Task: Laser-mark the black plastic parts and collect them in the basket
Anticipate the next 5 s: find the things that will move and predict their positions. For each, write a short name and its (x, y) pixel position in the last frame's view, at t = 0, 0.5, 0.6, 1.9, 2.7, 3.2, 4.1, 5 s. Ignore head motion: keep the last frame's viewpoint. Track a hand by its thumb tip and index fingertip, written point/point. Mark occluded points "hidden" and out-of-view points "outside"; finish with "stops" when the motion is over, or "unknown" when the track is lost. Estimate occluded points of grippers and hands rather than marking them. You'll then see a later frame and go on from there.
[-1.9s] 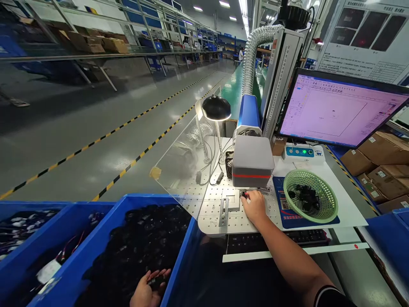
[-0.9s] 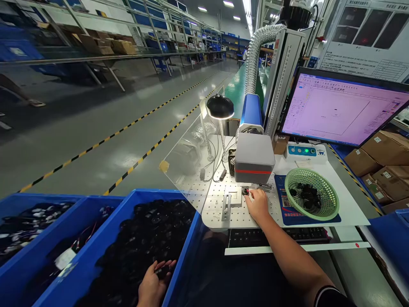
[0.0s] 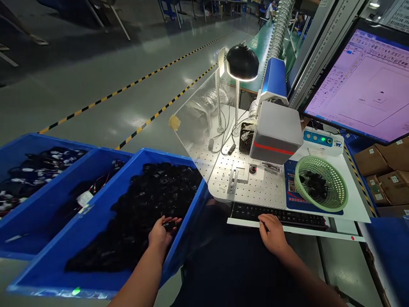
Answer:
small black plastic part: hidden hidden hidden hidden hidden hidden (211, 242) (254, 172)
handful of black plastic parts: (169, 219) (167, 214) hidden hidden hidden (136, 234) (199, 256) (163, 229)
right hand: (263, 223)/(256, 219) (268, 213)/(265, 210) (272, 205)/(270, 202) (272, 193)/(269, 190) (261, 182)/(261, 177) (260, 174)/(258, 174) (217, 256)/(211, 256) (252, 173)/(254, 172)

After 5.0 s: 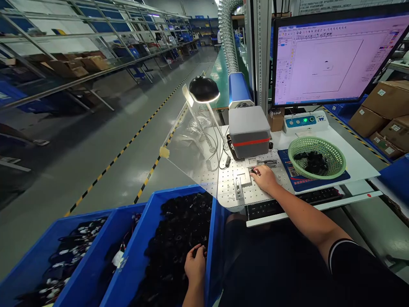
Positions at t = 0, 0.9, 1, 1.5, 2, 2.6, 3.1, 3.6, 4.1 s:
right hand: (252, 173)/(254, 172) (253, 173)/(253, 172) (253, 173)/(254, 171) (254, 172)/(254, 172) (253, 172)/(254, 171) (253, 173)/(254, 172) (256, 176)/(256, 171) (281, 214)/(273, 209) (278, 209)/(273, 204)

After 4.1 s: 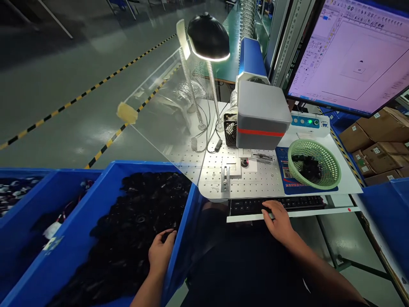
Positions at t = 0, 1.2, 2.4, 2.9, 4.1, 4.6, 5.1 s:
small black plastic part: hidden hidden (208, 236) (225, 231) (246, 162) stops
handful of black plastic parts: (164, 238) (153, 249) (196, 250) (209, 246) (164, 236) stops
left hand: (175, 231)/(173, 231) (153, 236)/(153, 235) (196, 232)/(216, 235) (209, 228)/(223, 235) (176, 224)/(173, 233) stops
right hand: (265, 211)/(261, 205) (255, 170)/(253, 170) (249, 200)/(246, 194) (219, 237)/(217, 233) (245, 166)/(245, 162) stops

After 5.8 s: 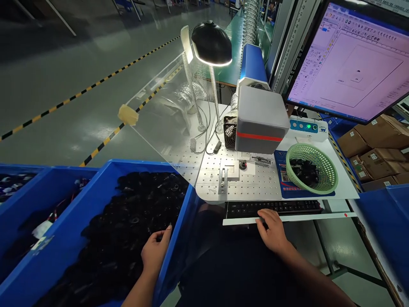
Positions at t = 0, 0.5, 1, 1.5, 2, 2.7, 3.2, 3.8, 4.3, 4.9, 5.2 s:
small black plastic part: hidden hidden hidden hidden hidden (216, 232) (248, 173) (244, 164) stops
handful of black plastic parts: (159, 238) (158, 237) (155, 238) (145, 250) (188, 248) (184, 246) (181, 245) (156, 246) stops
left hand: (172, 226)/(168, 235) (169, 232)/(167, 232) (166, 226)/(163, 233) (141, 232)/(148, 235) (184, 227)/(198, 229) unknown
right hand: (259, 219)/(256, 214) (262, 200)/(260, 196) (261, 179)/(259, 178) (256, 175)/(255, 173) (249, 165)/(249, 164) (221, 247)/(212, 243) (248, 174)/(246, 175) (245, 168)/(246, 164) (244, 168)/(244, 166) (244, 168)/(244, 165) (248, 177)/(248, 171)

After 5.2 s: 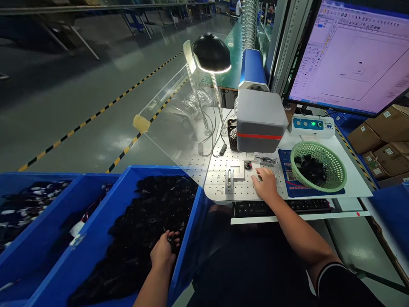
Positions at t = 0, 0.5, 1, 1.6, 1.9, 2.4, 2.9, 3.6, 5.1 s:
small black plastic part: hidden hidden hidden hidden hidden hidden (203, 227) (222, 222) (249, 165)
handful of black plastic parts: (173, 243) (173, 241) (171, 241) (170, 238) (162, 240) (177, 238) (196, 248) (218, 245) hidden
left hand: (172, 230)/(171, 232) (175, 232)/(168, 232) (174, 230)/(170, 232) (173, 229)/(171, 231) (167, 232)/(159, 234) (182, 228)/(181, 223) (197, 223)/(215, 225) (216, 215)/(229, 236) (185, 228)/(169, 229)
right hand: (253, 176)/(253, 171) (263, 219)/(257, 214) (264, 183)/(261, 180) (261, 174)/(260, 173) (260, 173)/(259, 171) (249, 166)/(247, 163) unknown

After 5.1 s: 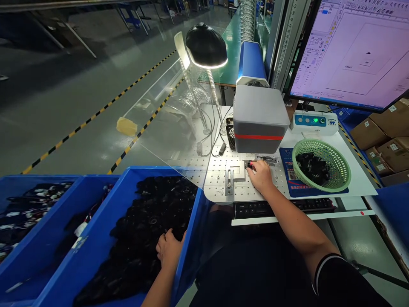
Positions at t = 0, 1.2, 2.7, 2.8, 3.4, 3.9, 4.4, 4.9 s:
handful of black plastic parts: hidden hidden hidden hidden hidden (176, 210) (149, 235) (158, 242)
left hand: (186, 229)/(170, 229) (187, 232)/(171, 229) (193, 226)/(175, 228) (193, 225)/(173, 227) (191, 194)/(175, 187) (184, 207)/(176, 203) (158, 225)/(156, 227) (156, 233)/(164, 225)
right hand: (249, 168)/(248, 166) (249, 168)/(250, 164) (268, 206)/(261, 201) (269, 195)/(264, 191) (271, 181)/(268, 179) (271, 181)/(267, 180) (254, 169)/(253, 164) (255, 168)/(256, 168)

